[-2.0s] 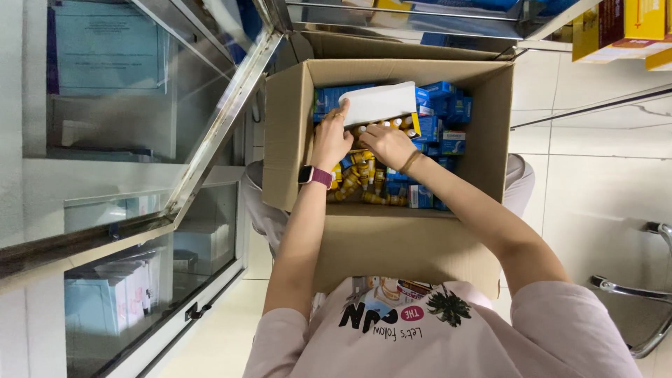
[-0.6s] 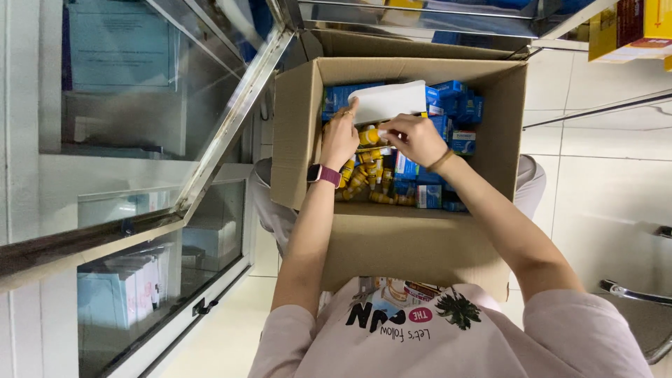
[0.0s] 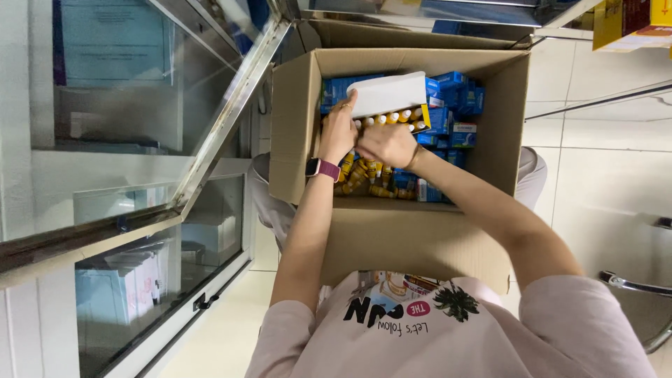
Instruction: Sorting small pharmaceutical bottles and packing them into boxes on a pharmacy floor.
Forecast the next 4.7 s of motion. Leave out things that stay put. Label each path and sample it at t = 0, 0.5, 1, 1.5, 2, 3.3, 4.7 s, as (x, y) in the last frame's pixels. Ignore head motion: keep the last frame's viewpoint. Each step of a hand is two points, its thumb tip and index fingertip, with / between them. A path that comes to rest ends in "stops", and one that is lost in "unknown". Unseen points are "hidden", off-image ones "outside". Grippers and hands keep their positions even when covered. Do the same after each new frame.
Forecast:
yellow medicine carton with white lid: (390, 113) (389, 115) (390, 117) (392, 116) (396, 119) (400, 127) outside
left hand: (347, 122)/(353, 88) (346, 120)/(351, 89) (346, 124)/(352, 93) (345, 125)/(352, 92) (348, 116)/(353, 92) (373, 143)/(373, 113) (367, 118)/(361, 104)
right hand: (359, 150)/(365, 145) (346, 189)/(337, 186) (368, 182)/(370, 178) (371, 139)/(373, 133) (420, 103)/(419, 98) (414, 138)/(405, 111) outside

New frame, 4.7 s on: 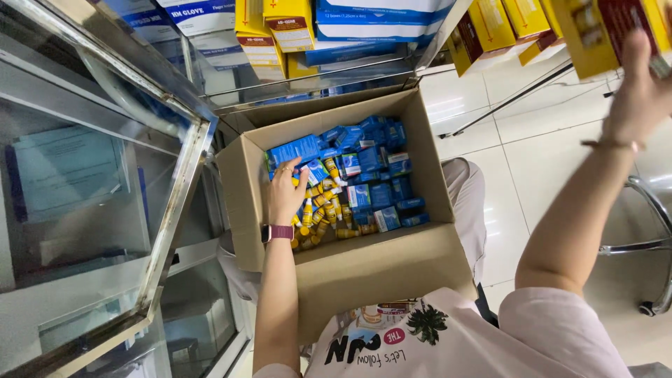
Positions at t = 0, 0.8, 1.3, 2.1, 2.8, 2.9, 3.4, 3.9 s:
yellow medicine carton with white lid: (609, 31) outside stops
yellow medicine carton with white lid: (289, 23) (289, 23) outside (303, 2) (347, 168) (346, 168) (343, 167) (347, 175)
left hand: (306, 169)/(299, 159) (305, 165)/(300, 156) (302, 165)/(297, 156) (305, 166)/(300, 158) (327, 188)/(307, 152) (328, 186)/(302, 155) (306, 163)/(303, 157) (311, 181)/(312, 163)
right hand: (630, 37)/(653, 19) (424, 66)/(431, 42) (275, 15)/outside (335, 51)/(338, 2) (370, 144)/(366, 140) (366, 142)/(363, 140) (363, 138)/(360, 141) (366, 133)/(363, 136)

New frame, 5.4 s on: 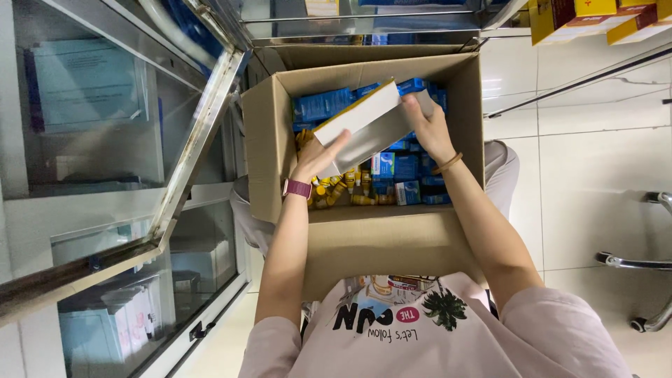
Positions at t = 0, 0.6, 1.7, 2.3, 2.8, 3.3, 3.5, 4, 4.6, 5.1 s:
yellow medicine carton with white lid: (368, 131) (366, 119) (359, 121) stops
small yellow bottle with white cap: hidden hidden (402, 131) (381, 117) (375, 110) stops
small yellow bottle with white cap: hidden hidden hidden hidden hidden (373, 153) (393, 127) (382, 119) stops
left hand: (348, 136)/(340, 125) (329, 126)/(323, 114) (330, 122)/(329, 148) (333, 123)/(329, 129) (329, 121)/(330, 124) (331, 123)/(333, 126) (332, 120)/(333, 129) (332, 121)/(333, 129) (330, 120)/(333, 127) (331, 121)/(337, 137)
right hand: (409, 99)/(403, 100) (415, 87)/(395, 82) (411, 128)/(423, 127) (389, 113)/(390, 107) (368, 152)/(372, 150) (385, 149)/(392, 145) (398, 115)/(402, 113) (386, 106)/(391, 105) (362, 184)/(373, 177) (354, 162)/(355, 154)

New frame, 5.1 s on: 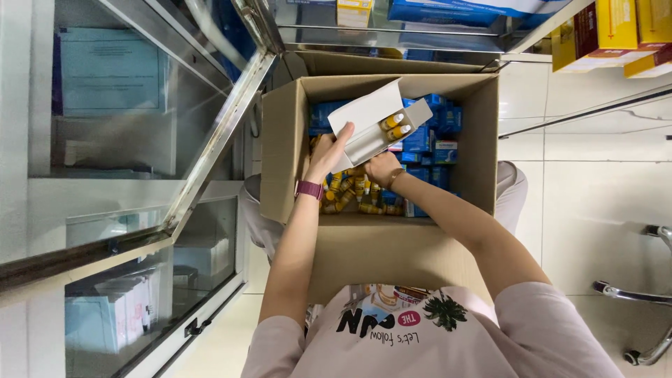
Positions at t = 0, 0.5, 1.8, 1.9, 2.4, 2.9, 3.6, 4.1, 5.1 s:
small yellow bottle with white cap: hidden (372, 183) (391, 131) (391, 131) (389, 133) (388, 134) (389, 128) (385, 129) hidden
right hand: (365, 169)/(366, 162) (376, 183)/(384, 182) (380, 202)/(379, 192) (376, 191)/(380, 192) (359, 203)/(352, 198) (375, 194)/(367, 193) (398, 135)/(399, 125) (348, 204)/(349, 195) (394, 149)/(388, 130)

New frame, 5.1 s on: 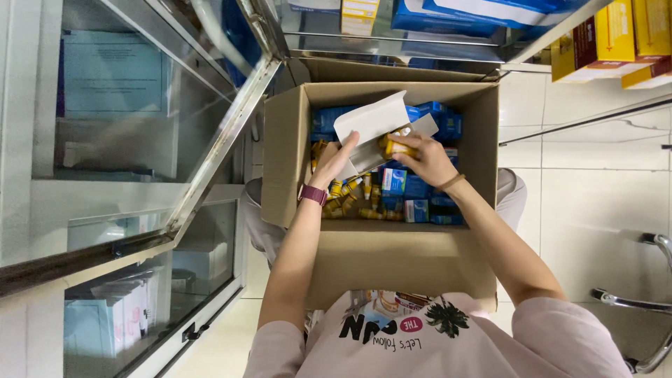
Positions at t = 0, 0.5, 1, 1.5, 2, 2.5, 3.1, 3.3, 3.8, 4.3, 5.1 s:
yellow medicine carton with white lid: (376, 140) (377, 141) (384, 157) (385, 157) (392, 145) stops
small yellow bottle with white cap: hidden hidden (399, 161) (401, 162) (406, 151) stops
small yellow bottle with white cap: (400, 149) (380, 148) (385, 163) (387, 164) (393, 151) stops
small yellow bottle with white cap: hidden hidden hidden hidden hidden hidden (401, 152) (400, 157) (395, 162) stops
left hand: (357, 134)/(357, 139) (358, 137)/(356, 138) (363, 148)/(352, 142) (359, 143)/(349, 147) (326, 168)/(321, 161) (325, 171)/(320, 150) (404, 157)/(404, 148) (403, 161)/(401, 154) (341, 115)/(344, 119) (325, 145)/(327, 140) (378, 154)/(378, 151)
right hand: (397, 156)/(391, 138) (384, 146)/(386, 140) (408, 139)/(421, 112) (414, 133)/(416, 140) (423, 127)/(425, 132) (423, 125)/(430, 124) stops

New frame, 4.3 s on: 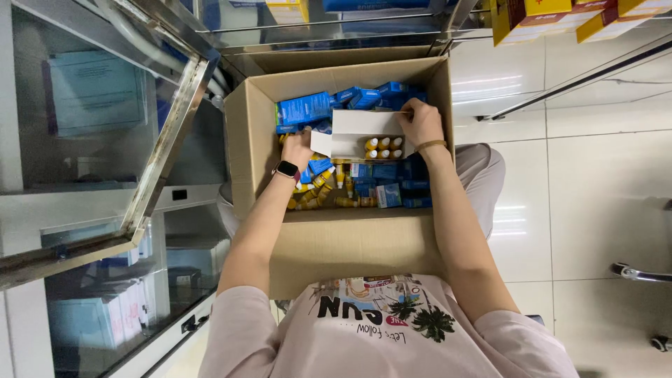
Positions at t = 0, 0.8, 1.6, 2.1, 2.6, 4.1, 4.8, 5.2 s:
small yellow bottle with white cap: hidden hidden hidden (335, 189) (357, 153) stops
small yellow bottle with white cap: hidden hidden hidden hidden hidden (337, 177) (341, 141) (344, 141)
left hand: (308, 141)/(310, 135) (357, 144)/(357, 141) (303, 144)/(303, 143) (333, 186)/(332, 183) (348, 149)/(349, 151) (326, 186)/(339, 176) (345, 144)/(344, 136) (343, 137)/(343, 137)

